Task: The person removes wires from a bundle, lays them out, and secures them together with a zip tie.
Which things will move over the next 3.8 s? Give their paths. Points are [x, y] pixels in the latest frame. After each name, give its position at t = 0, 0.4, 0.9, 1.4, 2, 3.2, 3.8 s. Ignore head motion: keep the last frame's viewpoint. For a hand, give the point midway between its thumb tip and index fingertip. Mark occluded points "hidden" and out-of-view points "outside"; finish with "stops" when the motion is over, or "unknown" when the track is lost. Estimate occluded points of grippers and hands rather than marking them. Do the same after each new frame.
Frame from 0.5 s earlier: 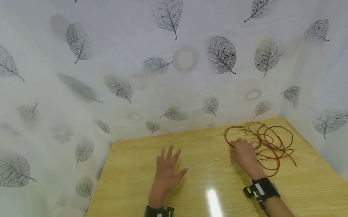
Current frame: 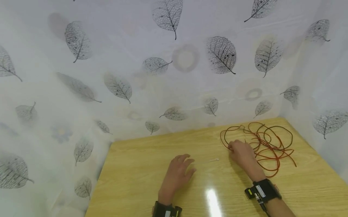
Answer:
red wire: [223, 131] [220, 151] [222, 153] [212, 149] [200, 162] [199, 176] [200, 169]
left hand: [194, 165] [199, 155] [205, 154] [188, 153] [163, 169] [159, 180] [162, 180]
right hand: [230, 150] [219, 153] [211, 157] [228, 149] [236, 159] [241, 178] [239, 180]

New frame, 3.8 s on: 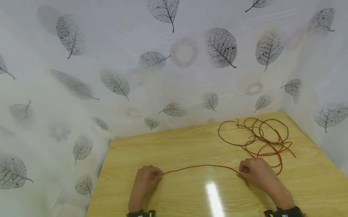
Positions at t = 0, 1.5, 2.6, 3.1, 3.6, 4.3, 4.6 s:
black wire: [234, 144] [225, 146] [213, 142] [207, 143] [202, 149] [198, 164] [197, 166]
left hand: [162, 176] [193, 163] [201, 149] [179, 151] [163, 161] [151, 172] [152, 174]
right hand: [239, 175] [229, 148] [219, 141] [238, 137] [241, 139] [245, 157] [242, 164]

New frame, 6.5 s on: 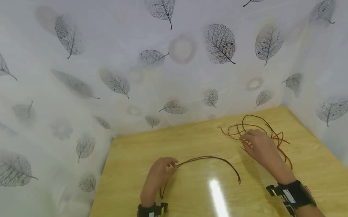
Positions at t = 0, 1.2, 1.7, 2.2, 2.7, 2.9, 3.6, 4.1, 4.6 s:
red wire: [228, 135] hidden [230, 131] [217, 152] [218, 158] [221, 154] [214, 148] [206, 152] [198, 157]
white zip tie: [233, 140] [203, 141] stops
left hand: [177, 166] [187, 166] [188, 164] [204, 155] [209, 165] [201, 163] [161, 161] [147, 166] [139, 170]
right hand: [241, 143] [217, 138] [235, 135] [219, 154] [219, 159] [224, 155] [268, 140] [273, 140] [259, 148]

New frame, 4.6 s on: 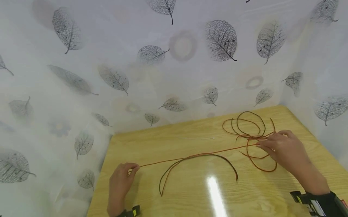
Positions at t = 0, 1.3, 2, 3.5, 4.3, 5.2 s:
red wire: hidden [261, 137] [247, 137] [227, 147] [235, 138] [225, 133]
left hand: [138, 168] [147, 173] [151, 165] [222, 151] [204, 147] [168, 146]
right hand: [259, 146] [243, 167] [245, 139] [228, 149] [245, 138] [258, 128]

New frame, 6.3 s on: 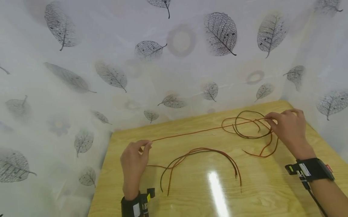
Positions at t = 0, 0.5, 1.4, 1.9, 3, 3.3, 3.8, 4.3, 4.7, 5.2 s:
red wire: [212, 129] [204, 140] [194, 150] [202, 148] stops
red wire: [223, 122] [223, 122] [223, 122] [223, 122] [245, 117] [252, 120] [245, 119] [229, 140] [227, 133] [217, 131]
left hand: [150, 144] [139, 157] [140, 173] [146, 172] [199, 147] [215, 146] [207, 146] [184, 140] [166, 142] [143, 147]
right hand: [267, 119] [260, 123] [245, 157] [246, 153] [232, 146] [223, 146] [226, 146] [234, 142] [242, 133] [260, 125]

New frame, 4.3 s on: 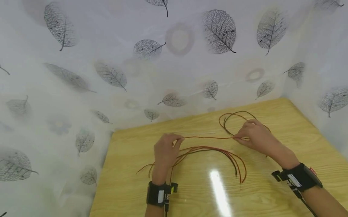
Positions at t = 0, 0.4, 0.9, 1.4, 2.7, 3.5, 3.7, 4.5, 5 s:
red wire: [228, 138] [226, 131] [216, 129] [210, 131] [204, 144] [210, 143] stops
black wire: [240, 112] [240, 112] [240, 112] [240, 112] [240, 112] [250, 112] [250, 112] [240, 117] [219, 125]
left hand: [183, 139] [166, 141] [144, 146] [128, 153] [131, 168] [138, 164] [144, 157] [197, 147] [216, 138]
right hand: [234, 140] [242, 132] [260, 123] [262, 122] [252, 146] [254, 140] [253, 137] [240, 136] [223, 138]

